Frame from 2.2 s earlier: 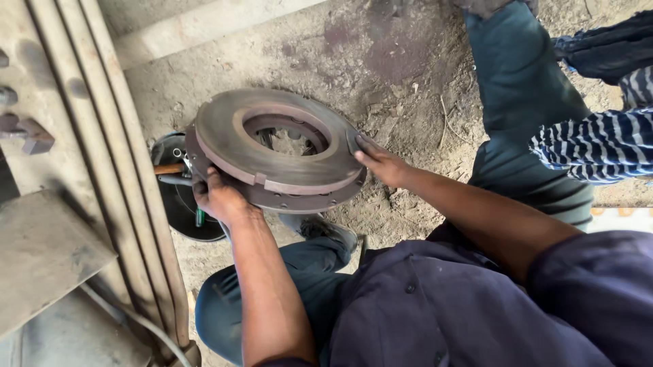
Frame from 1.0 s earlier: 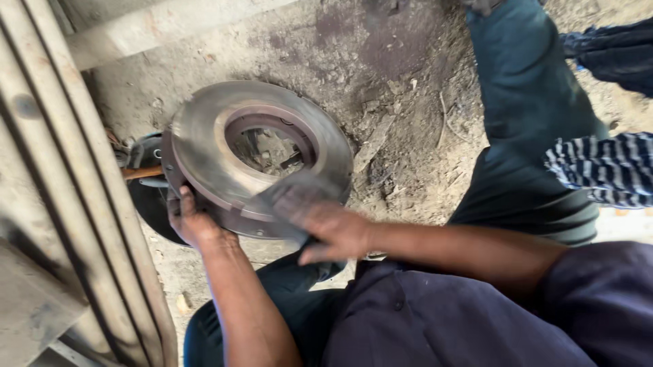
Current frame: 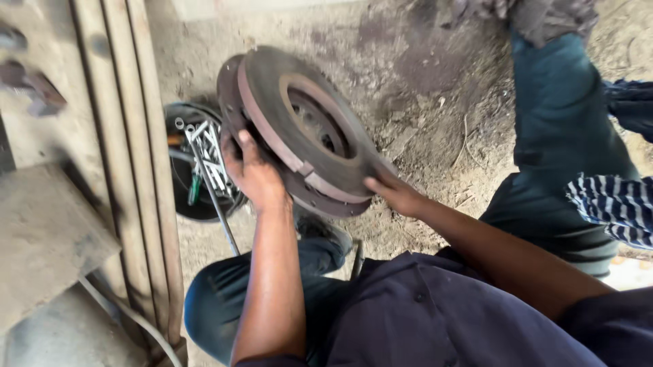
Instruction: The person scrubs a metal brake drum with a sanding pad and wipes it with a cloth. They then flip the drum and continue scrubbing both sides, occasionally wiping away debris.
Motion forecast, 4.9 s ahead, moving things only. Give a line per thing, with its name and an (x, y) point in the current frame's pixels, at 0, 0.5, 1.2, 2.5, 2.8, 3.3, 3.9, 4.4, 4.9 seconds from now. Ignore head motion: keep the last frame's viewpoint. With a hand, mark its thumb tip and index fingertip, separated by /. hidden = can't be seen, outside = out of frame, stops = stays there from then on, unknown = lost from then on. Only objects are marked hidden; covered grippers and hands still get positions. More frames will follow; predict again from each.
round metal brake drum: (301, 131) (296, 135) (299, 134) (293, 157) (309, 161) (358, 182) (354, 155) (328, 151) (328, 151)
dark gray sanding pad: (375, 171) (366, 177) (254, 74) (336, 178) (350, 186) (364, 168) (379, 148) (385, 175) (297, 174)
left hand: (241, 131)/(231, 116) (243, 128)/(227, 110) (237, 147)/(234, 138) (276, 156)/(245, 133) (294, 170)/(267, 134) (374, 169)/(377, 155) (359, 109)/(338, 80) (363, 175)/(336, 170) (314, 173)/(297, 166)
right hand: (350, 182)/(358, 153) (361, 172)/(348, 162) (262, 104)/(253, 89) (326, 206)/(329, 150) (332, 216)/(336, 166) (352, 184)/(355, 161) (370, 155)/(367, 133) (387, 174)/(392, 150) (385, 167)/(368, 150)

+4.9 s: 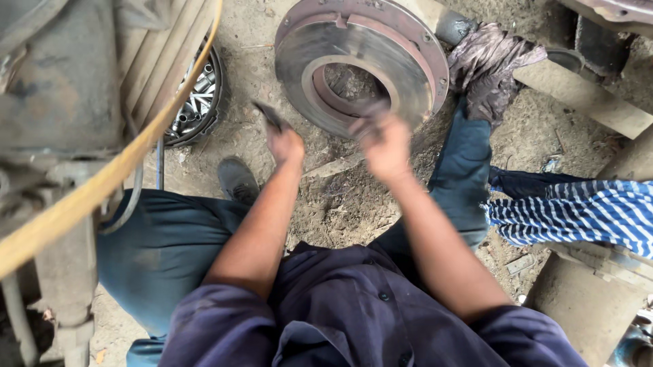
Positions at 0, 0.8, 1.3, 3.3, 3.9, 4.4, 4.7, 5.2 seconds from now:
round metal brake drum: (359, 66) (350, 24) (354, 36) hidden (334, 49) (345, 31) (345, 17) (347, 2)
dark gray sanding pad: (269, 114) (286, 22) (294, 19) (360, 63) (344, 47) (325, 19) (275, 42) (270, 36)
left hand: (286, 122)/(273, 109) outside/(270, 16) (308, 3)/(285, 9) (378, 82)/(347, 57) (351, 57)/(322, 31) (328, 28)/(306, 15) (289, 36)/(276, 42) (285, 40)/(270, 40)
right hand: (367, 133)/(362, 112) (394, 27)/(418, 6) (376, 32)/(373, 0) unknown

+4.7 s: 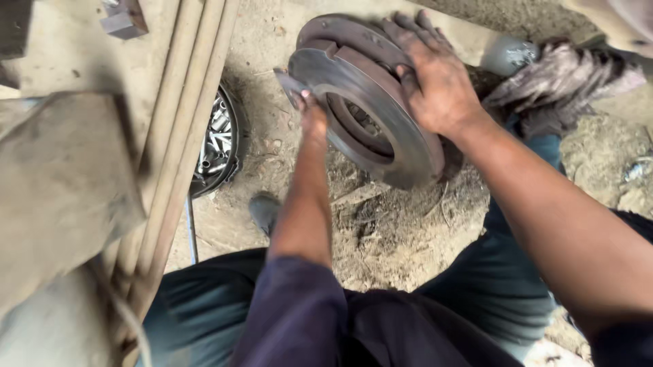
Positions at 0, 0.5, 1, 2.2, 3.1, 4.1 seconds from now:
dark gray sanding pad: (290, 87) (283, 83) (285, 79) (297, 82) (270, 82) (273, 39)
left hand: (304, 81)/(290, 83) (300, 87)/(283, 84) (300, 82)/(289, 84) (320, 70)/(303, 72) (293, 79)/(257, 71) (261, 28)/(258, 44)
right hand: (401, 67)/(388, 20) (395, 63)/(384, 15) (401, 60)/(388, 7) (404, 57)/(393, 4) (395, 54)/(380, 10) (398, 57)/(386, 7)

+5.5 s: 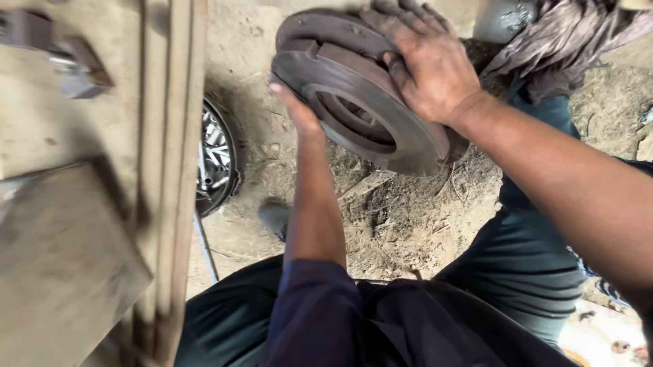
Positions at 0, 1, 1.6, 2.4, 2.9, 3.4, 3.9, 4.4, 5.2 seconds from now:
round metal brake drum: (365, 92) (372, 135) (402, 125) (392, 117) (386, 113) (390, 115) (422, 103) (449, 98) (431, 103)
dark gray sanding pad: (281, 82) (361, 160) (411, 209) (401, 193) (441, 173) (469, 146) (444, 114) (458, 116) (482, 117)
left hand: (279, 94)/(287, 88) (375, 159)/(350, 145) (371, 222)/(385, 191) unknown
right hand: (389, 65)/(379, 22) (421, 117)/(424, 72) (423, 236)/(447, 206) (427, 208)/(403, 184) (419, 209)/(414, 162) (427, 161)/(477, 127) (465, 108)/(483, 106) (470, 122)/(459, 123) (498, 111)/(503, 120)

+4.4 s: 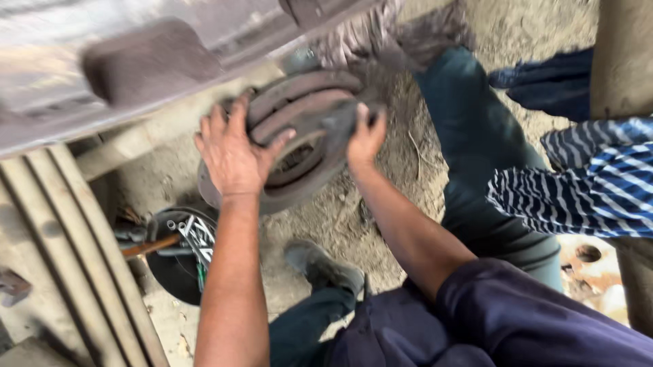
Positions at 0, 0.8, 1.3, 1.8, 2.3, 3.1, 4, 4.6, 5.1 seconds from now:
round metal brake drum: (288, 141) (286, 149) (289, 149) (278, 152) (277, 152) (277, 145) (253, 178) (268, 167) (270, 172)
dark gray sanding pad: (352, 120) (329, 128) (347, 136) (338, 133) (341, 119) (349, 163) (252, 163) (259, 178) (254, 180)
left hand: (292, 142)/(247, 94) (290, 145)/(246, 100) (294, 146)/(244, 102) (283, 143)/(236, 100) (287, 146)/(240, 106) (295, 144)/(241, 103) (195, 161)/(195, 138) (181, 201)/(192, 193) (185, 204)/(194, 194)
right hand: (360, 119)/(363, 121) (335, 116)/(349, 116) (327, 144)/(343, 129) (336, 126)/(359, 114) (345, 125)/(353, 120) (333, 167)/(352, 154) (254, 183)/(257, 167) (251, 195)/(255, 194) (250, 195)/(258, 192)

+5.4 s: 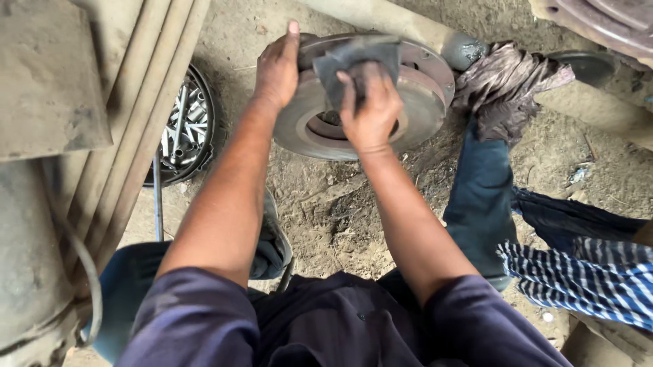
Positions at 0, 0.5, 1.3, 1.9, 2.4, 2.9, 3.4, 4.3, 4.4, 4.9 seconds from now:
round metal brake drum: (359, 98) (358, 96) (356, 94) (358, 93) (360, 93) (356, 94) (357, 89) (359, 85) (360, 82) (353, 84)
dark gray sanding pad: (357, 63) (320, 75) (429, 101) (389, 89) (384, 81) (367, 93) (331, 86) (269, 112) (271, 107) hidden
left hand: (288, 30)/(296, 40) (287, 23)/(298, 42) (287, 25)/(291, 39) (286, 23)/(295, 37) (291, 28)/(292, 34) (280, 26)/(289, 38) (271, 16)/(291, 39) (318, 31)/(296, 24) (320, 27)/(296, 20) (319, 33)/(287, 22)
right hand: (352, 82)/(360, 82) (325, 111)/(324, 100) (405, 98)/(412, 104) (370, 86)/(372, 84) (364, 89)/(376, 80) (359, 101)/(359, 104) (312, 115)/(310, 102) (270, 125)/(267, 115) (273, 131)/(265, 116) (258, 133)/(263, 130)

